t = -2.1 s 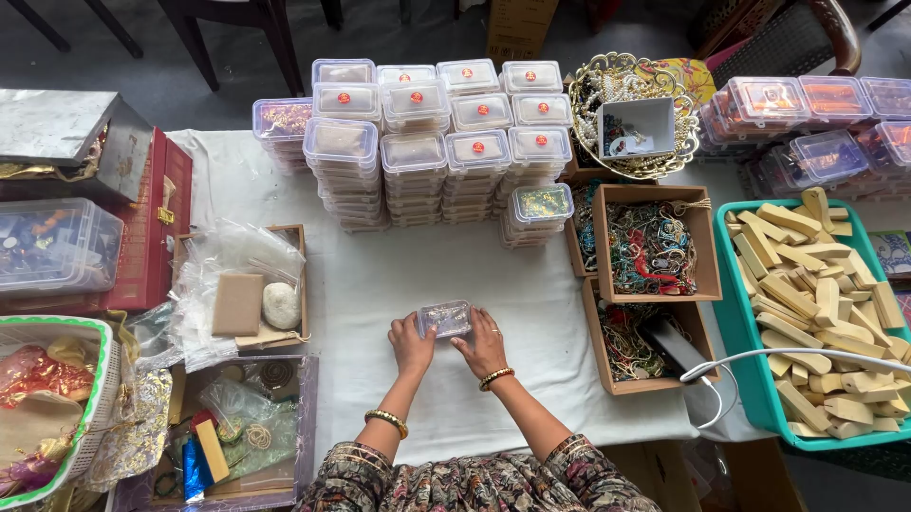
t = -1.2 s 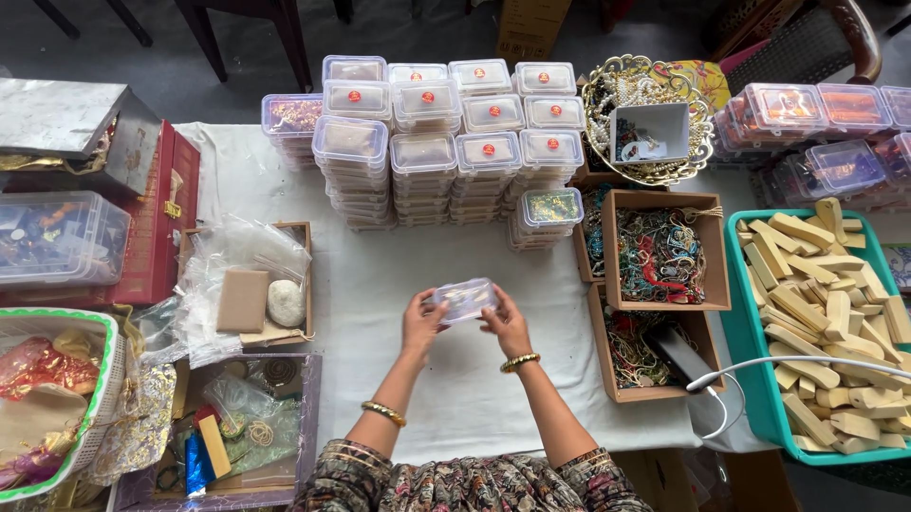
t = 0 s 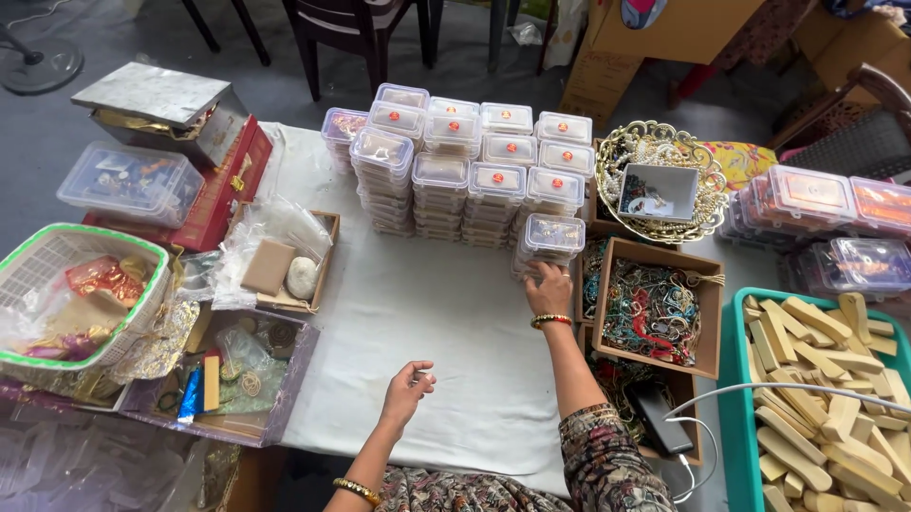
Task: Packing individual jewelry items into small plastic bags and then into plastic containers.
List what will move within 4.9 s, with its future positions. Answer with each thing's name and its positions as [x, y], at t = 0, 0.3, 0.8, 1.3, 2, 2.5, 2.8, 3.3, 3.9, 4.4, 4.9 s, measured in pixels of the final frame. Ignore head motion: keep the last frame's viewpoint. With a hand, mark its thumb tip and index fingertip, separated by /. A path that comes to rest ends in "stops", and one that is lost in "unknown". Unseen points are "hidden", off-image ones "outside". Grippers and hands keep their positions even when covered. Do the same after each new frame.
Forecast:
clear zip bag: hidden hidden hidden hidden [291, 215] [393, 305] [397, 314] [410, 319] [413, 299] [446, 339] [453, 352]
tiny clear plastic bag: hidden hidden hidden hidden hidden [430, 317] [425, 315] [413, 299] [397, 278] [397, 278] hidden
left hand: [430, 376]/[432, 366] [403, 374]/[406, 361] [260, 325]/[257, 318] [297, 260]/[297, 248] [314, 223]/[307, 224] [401, 349]/[411, 325] [389, 328]/[390, 326] [415, 343]/[409, 320] [278, 240]/[278, 241] [378, 309]/[385, 286] [312, 249]/[287, 222]
right hand: [526, 275]/[529, 262] [522, 294]/[525, 282] [488, 386]/[502, 345] [473, 391]/[495, 336] [470, 398]/[494, 341] [467, 362]/[479, 335] [422, 335]/[443, 313] [427, 340]/[432, 323] [431, 326]/[432, 315] [467, 365]/[470, 354] [482, 374]/[485, 359]

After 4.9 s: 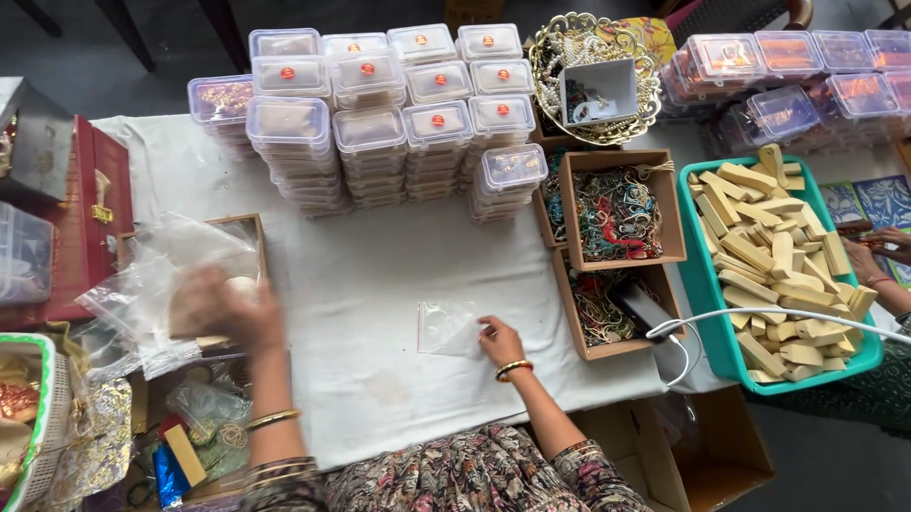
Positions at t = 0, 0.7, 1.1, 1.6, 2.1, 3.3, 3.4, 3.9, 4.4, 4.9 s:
thin beaded jewelry string: hidden hidden hidden hidden [601, 227] [438, 302] [428, 304] [440, 316] [423, 320] [433, 314]
red thread bundle: [615, 235] [635, 224] [647, 218] [618, 244] [597, 255] stops
left hand: [255, 279]/[211, 260] [344, 303]/[329, 280] [433, 309]/[431, 289] [463, 315]/[466, 301] [446, 335]/[449, 321] [381, 307]/[394, 324] [363, 302]/[380, 308] [432, 323]/[445, 328] [417, 303]/[421, 313] [438, 314]/[443, 326]
right hand: [481, 336]/[479, 321] [600, 225]/[613, 224] [643, 217]/[644, 216] [660, 212]/[662, 209] [595, 231]/[603, 219] [484, 293]/[477, 286] [472, 304]/[469, 298] [445, 309]/[443, 303] [432, 330]/[423, 321] [439, 304]/[421, 307]

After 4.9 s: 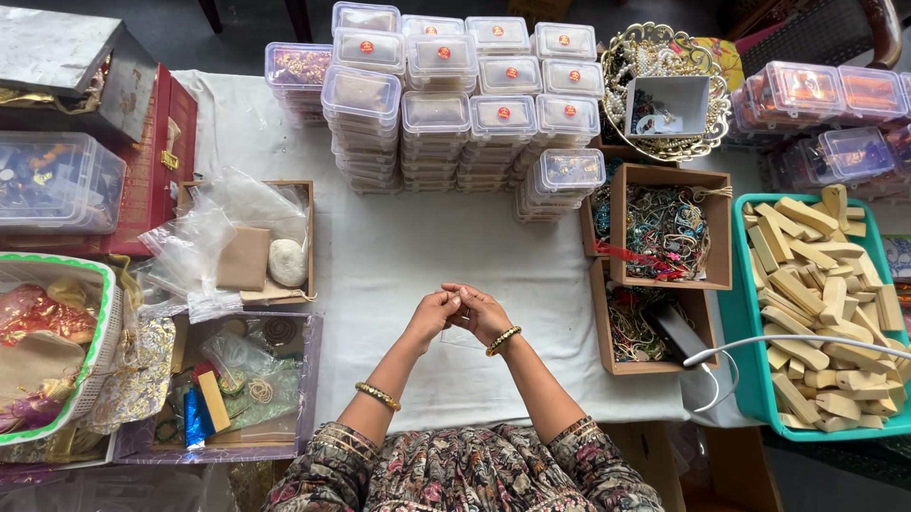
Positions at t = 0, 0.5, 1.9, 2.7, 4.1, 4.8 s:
clear zip bag: [460, 331] [460, 331] [453, 286] [440, 280] [464, 285] [477, 293]
thin beaded jewelry string: [454, 296] [469, 295] [493, 316] [464, 318] [469, 300] [474, 295]
left hand: [459, 296]/[462, 309] [470, 300]/[465, 311] [430, 307]/[441, 303] [450, 306]/[450, 303] [460, 308]/[464, 296] [454, 340]/[462, 306]
right hand: [464, 286]/[444, 286] [478, 289]/[460, 284] [502, 303]/[491, 298] [473, 314]/[466, 305] [476, 321]/[473, 302] [460, 354]/[469, 312]

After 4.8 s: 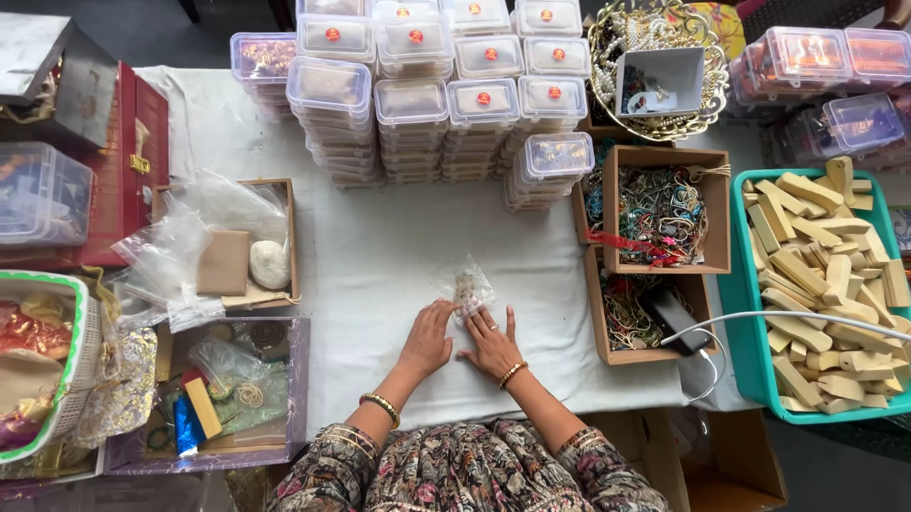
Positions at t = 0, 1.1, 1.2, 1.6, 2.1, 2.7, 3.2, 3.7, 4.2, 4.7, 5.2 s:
clear zip bag: [471, 289] [460, 283] [460, 279] [462, 291] [455, 315] [458, 308] [449, 317] [453, 314] [487, 314] stops
thin beaded jewelry string: [468, 292] [459, 276] [460, 279] [462, 291] [457, 316] hidden hidden hidden [487, 314] stops
red and gold organza pouch: [31, 333] [31, 333] [31, 333] [31, 333] [31, 333] [31, 333] [31, 333] [31, 333] [31, 333] [22, 331] outside
left hand: [449, 338]/[455, 304] [442, 292]/[442, 285] [443, 280]/[440, 276] [446, 291]/[441, 288] [440, 312]/[432, 313] [454, 350]/[453, 311] [449, 322]/[444, 289] [427, 323]/[427, 305] outside [42, 344]/[23, 343] outside
right hand: [456, 352]/[464, 308] [475, 302]/[472, 289] [476, 281]/[475, 273] [482, 291]/[484, 288] [473, 310]/[477, 314] [464, 314]/[474, 293] [463, 319]/[460, 310] [460, 323]/[462, 318] [485, 311]/[483, 304] stops

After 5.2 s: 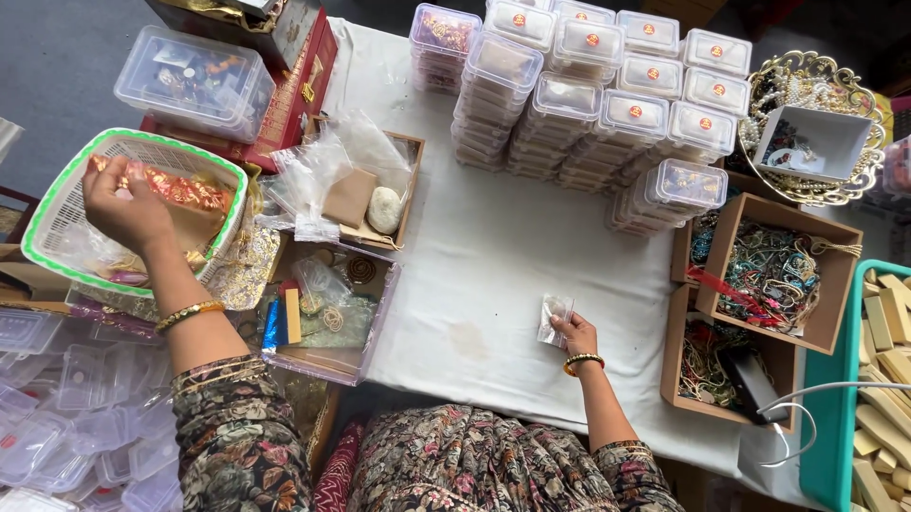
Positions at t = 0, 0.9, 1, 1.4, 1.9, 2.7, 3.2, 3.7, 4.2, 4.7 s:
clear zip bag: [555, 320] [551, 320] [549, 321] [555, 320] [554, 319] [553, 325] [552, 323] [552, 324] [553, 321] [521, 310]
red and gold organza pouch: [164, 185] [479, 278] [477, 276] [234, 170] [158, 187] stops
beige drawstring pouch: [173, 235] [173, 235] [173, 235] [178, 233] [183, 231] [492, 275] [491, 268] [490, 267] [491, 265] [493, 273]
left hand: [136, 170]/[123, 159] [487, 316]/[510, 299] [489, 300]/[491, 296] [167, 160]/[159, 157] [185, 229]/[155, 216] [460, 259]/[441, 230] [495, 303]/[491, 297] [497, 303]/[491, 297] [491, 295]/[490, 294] [505, 300]/[501, 297]
right hand: [553, 316]/[552, 310] [550, 317]/[549, 311] [547, 320]/[546, 314] [553, 318]/[553, 311] [552, 317]/[552, 310] [552, 322]/[553, 313] [552, 319]/[552, 313] [551, 320]/[552, 312] [552, 318]/[553, 311] [518, 308]/[521, 302]

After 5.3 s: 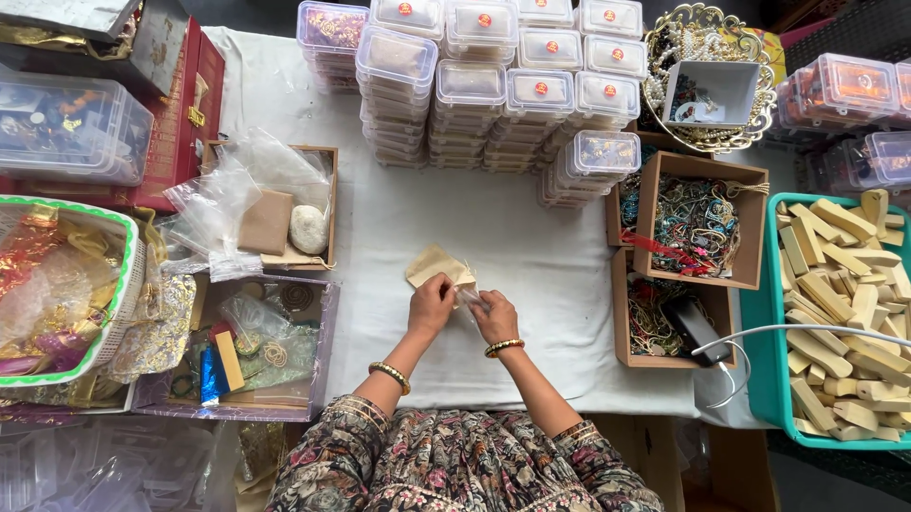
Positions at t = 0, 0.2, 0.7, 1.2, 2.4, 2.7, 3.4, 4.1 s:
beige drawstring pouch: [438, 272] [452, 267] [455, 269] [456, 268] [487, 281] [480, 279] [477, 290] [457, 309]
left hand: [456, 287]/[449, 288] [467, 292]/[461, 292] [476, 299]/[473, 295] [473, 287]/[471, 284] [484, 289]/[480, 288] [493, 300]/[490, 299] [473, 303]/[465, 295] [448, 325]/[430, 291]
right hand: [472, 304]/[477, 298] [468, 303]/[470, 299] [486, 290]/[491, 287] [476, 292]/[491, 283] [494, 293]/[529, 265] [495, 295]/[500, 274] [487, 289]/[496, 279] [470, 330]/[478, 305]

